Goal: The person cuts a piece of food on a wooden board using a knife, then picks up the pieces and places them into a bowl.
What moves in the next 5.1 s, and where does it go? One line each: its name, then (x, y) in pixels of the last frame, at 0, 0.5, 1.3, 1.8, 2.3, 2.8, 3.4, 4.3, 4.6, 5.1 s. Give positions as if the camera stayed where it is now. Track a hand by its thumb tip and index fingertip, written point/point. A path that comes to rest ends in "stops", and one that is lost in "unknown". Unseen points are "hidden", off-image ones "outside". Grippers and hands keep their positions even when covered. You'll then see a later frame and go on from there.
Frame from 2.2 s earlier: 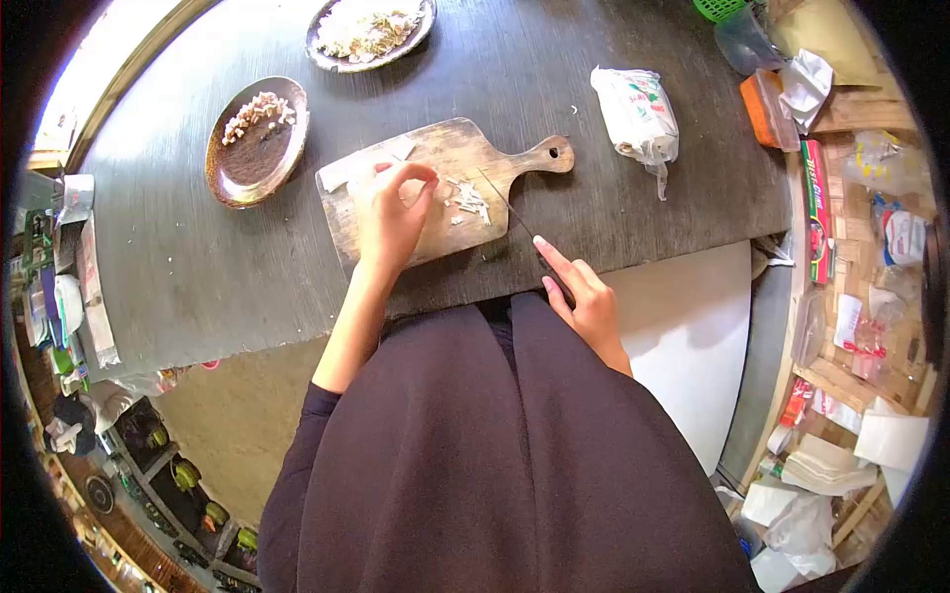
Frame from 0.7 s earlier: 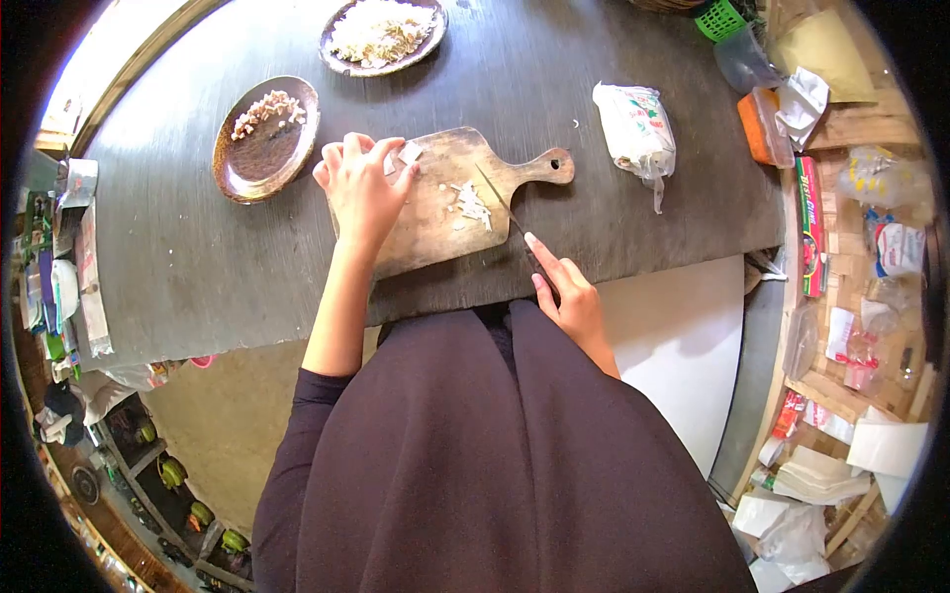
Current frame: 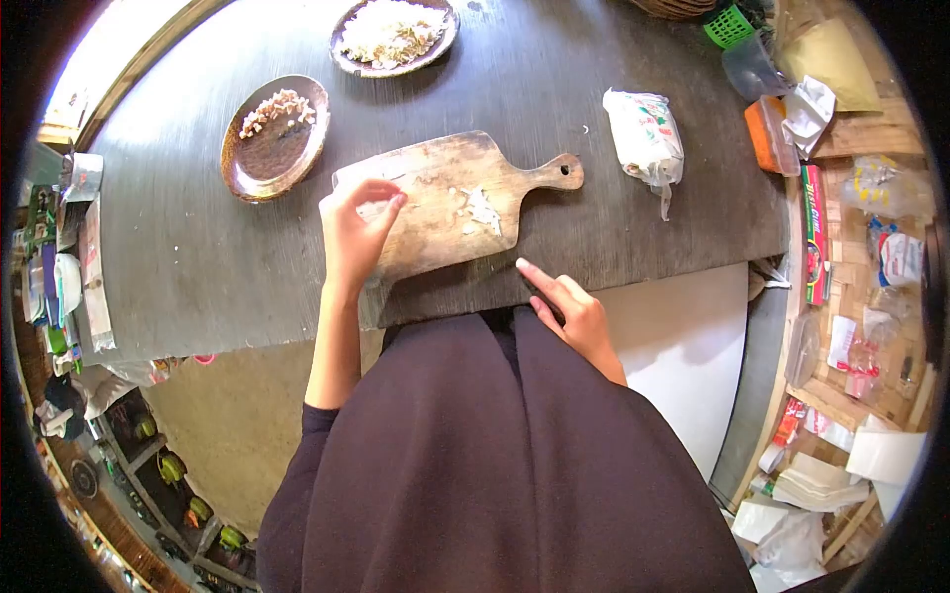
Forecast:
kitchen knife with dark handle: (515, 262) (526, 267) (514, 284) (514, 292) (513, 289) (499, 272) (511, 265) (521, 288) stops
flat white food slice: (377, 205) (408, 217) (456, 237) (460, 235) (457, 233) (458, 236) stops
left hand: (402, 196)/(394, 190) (455, 252)/(448, 246) (456, 255)/(461, 244) (457, 255)/(460, 244) (455, 254)/(460, 243) (456, 255)/(461, 246) (458, 253)/(461, 244) (449, 240)/(446, 228) stops
right hand: (534, 297)/(528, 258) (545, 304)/(534, 267) (532, 327)/(522, 287) (528, 332)/(517, 295) (531, 327)/(518, 291) (518, 312)/(503, 277) (525, 307)/(513, 269) (551, 324)/(528, 297) stops

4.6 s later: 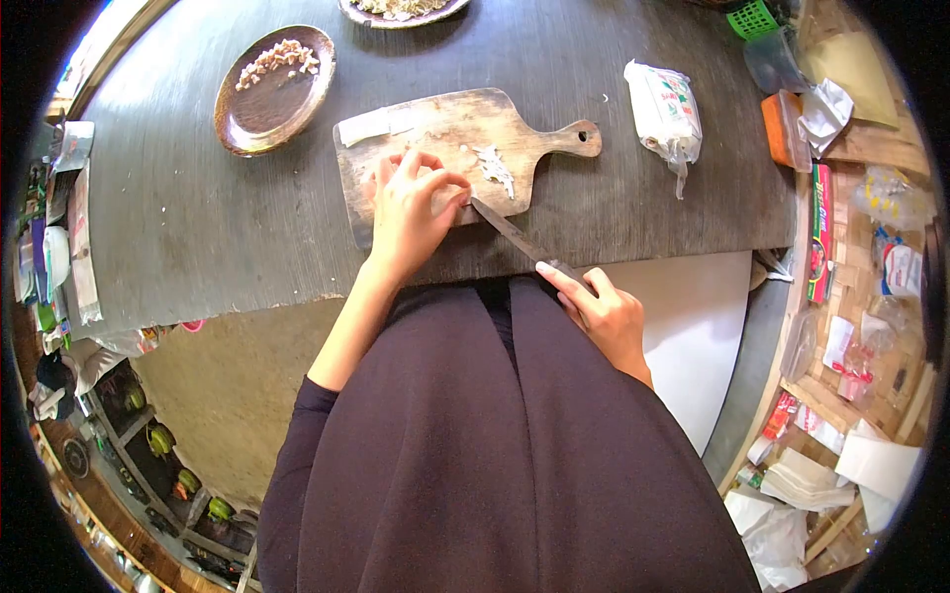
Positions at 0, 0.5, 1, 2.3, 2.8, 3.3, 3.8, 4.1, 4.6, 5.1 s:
left hand: (459, 200)/(461, 187) (462, 196)/(462, 190) (462, 199)/(464, 189) (465, 211)/(465, 206) (466, 218)/(467, 211) (465, 218)/(469, 209) (465, 213)/(469, 203) stops

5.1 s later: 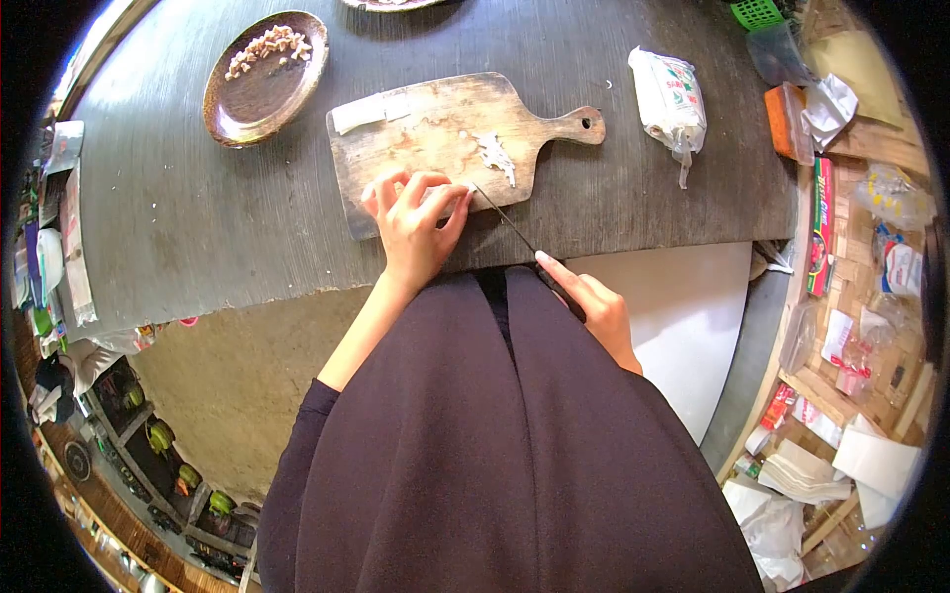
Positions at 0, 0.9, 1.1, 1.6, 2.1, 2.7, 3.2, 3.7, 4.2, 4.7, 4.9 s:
kitchen knife with dark handle: (533, 251) (524, 243) (520, 232) (520, 243) (514, 239) (510, 236) (507, 234) (503, 232) (497, 221) (500, 228) (493, 221)
right hand: (549, 292)/(540, 254) (538, 283)/(528, 244) (534, 274)/(523, 239) (533, 283)/(523, 247) (527, 278)/(517, 244) unknown

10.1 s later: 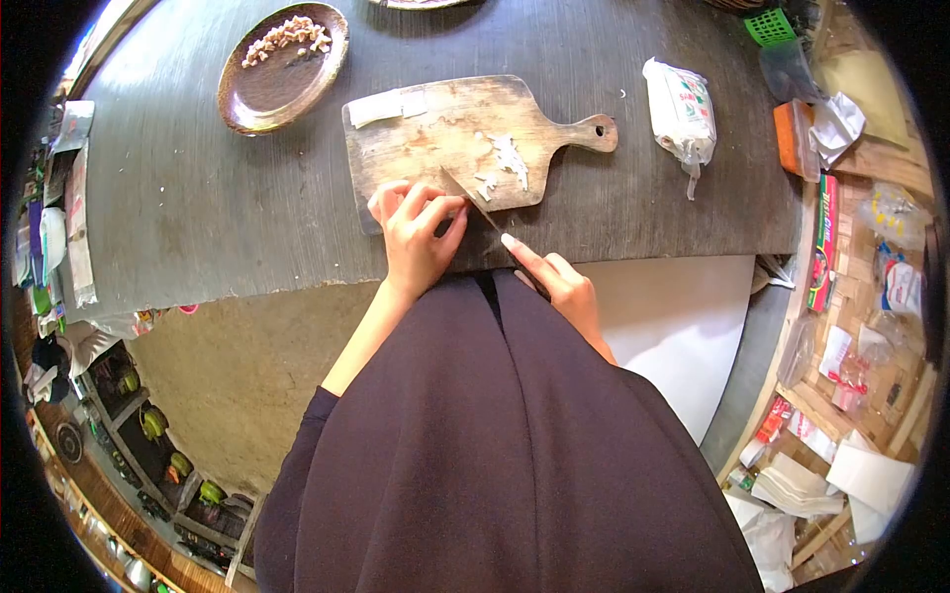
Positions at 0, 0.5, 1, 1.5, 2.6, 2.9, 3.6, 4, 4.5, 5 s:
kitchen knife with dark handle: (502, 236) (552, 217) (542, 218) (530, 221) (553, 207) (571, 185) (554, 133) (552, 129) (561, 122) (578, 119)
flat white food slice: (374, 108) (374, 108) (374, 108) (382, 109) (466, 158) (487, 183) (509, 206) (507, 194) (514, 203) (516, 184)
left hand: (462, 212)/(460, 204) (477, 197)/(482, 179) (392, 157)/(388, 146) (383, 131)/(364, 92) (455, 159)/(458, 141) (480, 180)/(476, 158) (499, 209)/(489, 197) (496, 203)/(485, 185) (507, 215)/(514, 186) (506, 199)/(504, 173)
right hand: (515, 276)/(506, 239) (559, 261)/(561, 217) (561, 260)/(552, 219) (546, 260)/(538, 220) (564, 251)/(564, 209) (569, 237)/(583, 189) (519, 211)/(572, 132) (510, 208)/(572, 124) (522, 205)/(583, 121) (524, 194)/(590, 119)

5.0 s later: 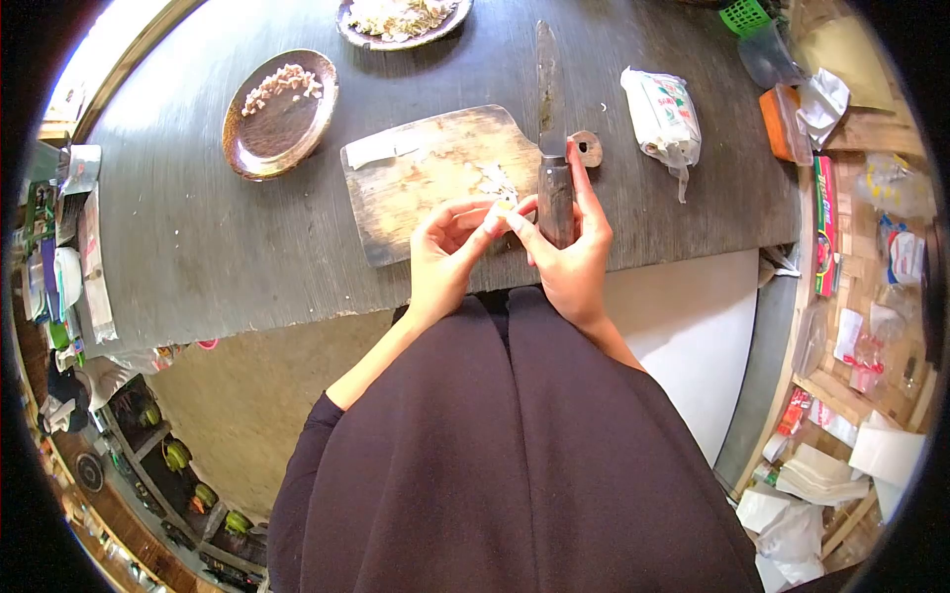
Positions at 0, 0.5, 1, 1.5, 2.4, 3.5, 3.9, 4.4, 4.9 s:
kitchen knife with dark handle: (552, 142) (560, 138) (561, 139) (570, 148) (569, 154) (541, 155) (540, 154) (525, 155) (550, 172)
flat white food slice: (502, 211) (502, 211) (501, 211) (513, 209) (509, 218) (495, 230) (490, 224) (492, 232) (447, 221)
left hand: (494, 225)/(491, 200) (499, 229)/(492, 199) (497, 227)/(494, 201) (508, 238)/(497, 197) (510, 243)/(494, 206) (498, 238)/(491, 196) (484, 229)/(475, 194) (488, 237)/(481, 201) (460, 214)/(446, 195)
right hand: (509, 219)/(564, 140) (518, 220)/(571, 139) (516, 217)/(574, 138) (525, 211)/(569, 149) (517, 223)/(568, 157) (502, 241)/(553, 151) (500, 238)/(551, 149) (497, 240)/(536, 152) (528, 246)/(561, 170)

